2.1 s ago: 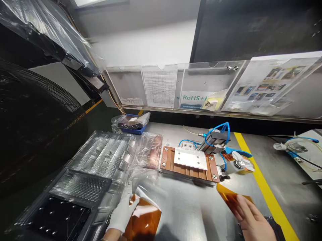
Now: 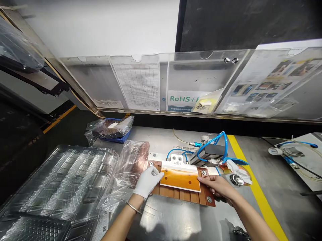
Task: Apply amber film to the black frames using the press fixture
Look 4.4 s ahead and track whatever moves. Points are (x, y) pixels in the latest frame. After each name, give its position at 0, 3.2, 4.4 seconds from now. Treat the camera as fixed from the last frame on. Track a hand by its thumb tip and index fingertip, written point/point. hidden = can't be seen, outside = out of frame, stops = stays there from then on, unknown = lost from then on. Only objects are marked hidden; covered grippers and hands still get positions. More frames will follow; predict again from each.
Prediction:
black rectangular frame: hidden (181, 180) (181, 195)
left hand: (162, 174)/(157, 177) (180, 199)/(182, 189) (163, 192)/(159, 185)

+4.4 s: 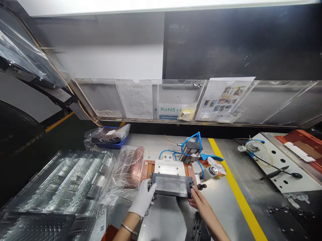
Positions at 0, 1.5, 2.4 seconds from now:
black rectangular frame: (171, 185) (180, 226) (171, 228)
left hand: (157, 184)/(153, 181) (163, 228)/(175, 220) (172, 236)/(175, 232)
right hand: (192, 188)/(190, 187) outside/(195, 232) (189, 240)/(185, 233)

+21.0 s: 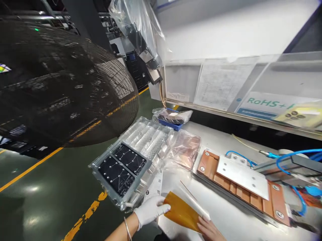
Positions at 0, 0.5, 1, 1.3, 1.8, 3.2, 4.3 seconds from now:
clear backing sheet with amber film: (182, 211) (215, 223) (215, 235) (215, 234) hidden hidden hidden
amber film sheet: hidden hidden hidden (214, 218) outside (247, 187) (243, 174)
left hand: (171, 209)/(173, 206) (208, 229)/(213, 230) (219, 226)/(217, 227) (216, 227)/(211, 229) unknown

